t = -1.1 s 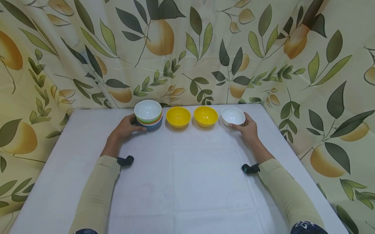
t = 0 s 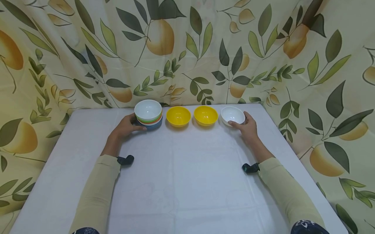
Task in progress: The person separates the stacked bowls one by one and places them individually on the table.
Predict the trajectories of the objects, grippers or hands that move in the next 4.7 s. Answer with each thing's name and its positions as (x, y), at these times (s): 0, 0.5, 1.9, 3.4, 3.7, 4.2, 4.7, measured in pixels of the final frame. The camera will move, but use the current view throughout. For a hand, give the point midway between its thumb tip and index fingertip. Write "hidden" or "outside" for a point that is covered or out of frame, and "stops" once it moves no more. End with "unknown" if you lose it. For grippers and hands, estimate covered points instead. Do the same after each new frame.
right hand: (244, 116) (245, 109) (199, 101) (168, 106) (165, 108) (160, 109) (159, 109)

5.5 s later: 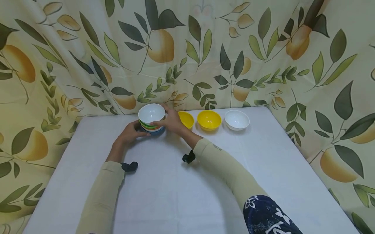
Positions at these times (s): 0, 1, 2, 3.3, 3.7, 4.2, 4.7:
white bowl: (152, 114) (157, 114) (166, 130) (169, 142) (171, 143) (170, 146) (169, 146)
right hand: (162, 113) (167, 114) (176, 129) (180, 141) (181, 143) stops

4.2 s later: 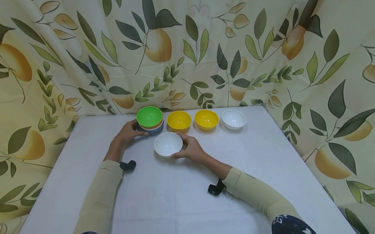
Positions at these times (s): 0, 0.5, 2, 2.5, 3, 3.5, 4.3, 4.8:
right hand: (179, 143) (178, 144) (181, 139) (180, 133) (172, 120) (168, 112) (162, 113) (159, 115)

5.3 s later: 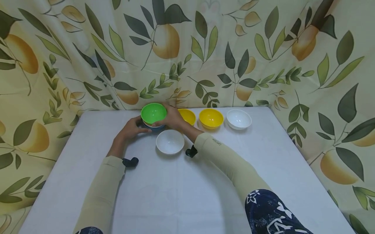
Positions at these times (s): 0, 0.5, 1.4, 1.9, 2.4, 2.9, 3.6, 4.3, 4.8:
green bowl: (154, 114) (154, 114) (154, 109) (160, 110) (166, 113) (180, 117) (190, 127) (197, 133) (198, 138)
right hand: (163, 114) (164, 113) (162, 108) (171, 108) (176, 112) (190, 115) (202, 125) (209, 132) (208, 137)

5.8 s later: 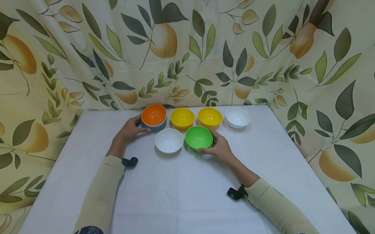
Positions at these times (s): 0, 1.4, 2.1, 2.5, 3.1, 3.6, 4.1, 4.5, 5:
right hand: (208, 138) (213, 134) (210, 125) (197, 120) (183, 113) (174, 109) (168, 108) (165, 109) (164, 114)

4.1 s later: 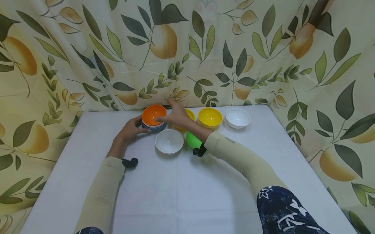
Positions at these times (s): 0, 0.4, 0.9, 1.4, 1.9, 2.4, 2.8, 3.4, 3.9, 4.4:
orange bowl: (154, 115) (154, 115) (154, 115) (153, 115) (153, 115) (152, 113) (154, 114) (164, 114) (175, 116) (190, 119)
right hand: (168, 109) (165, 109) (164, 114) (164, 115) (164, 115) (163, 113) (165, 113) (175, 113) (186, 115) (200, 119)

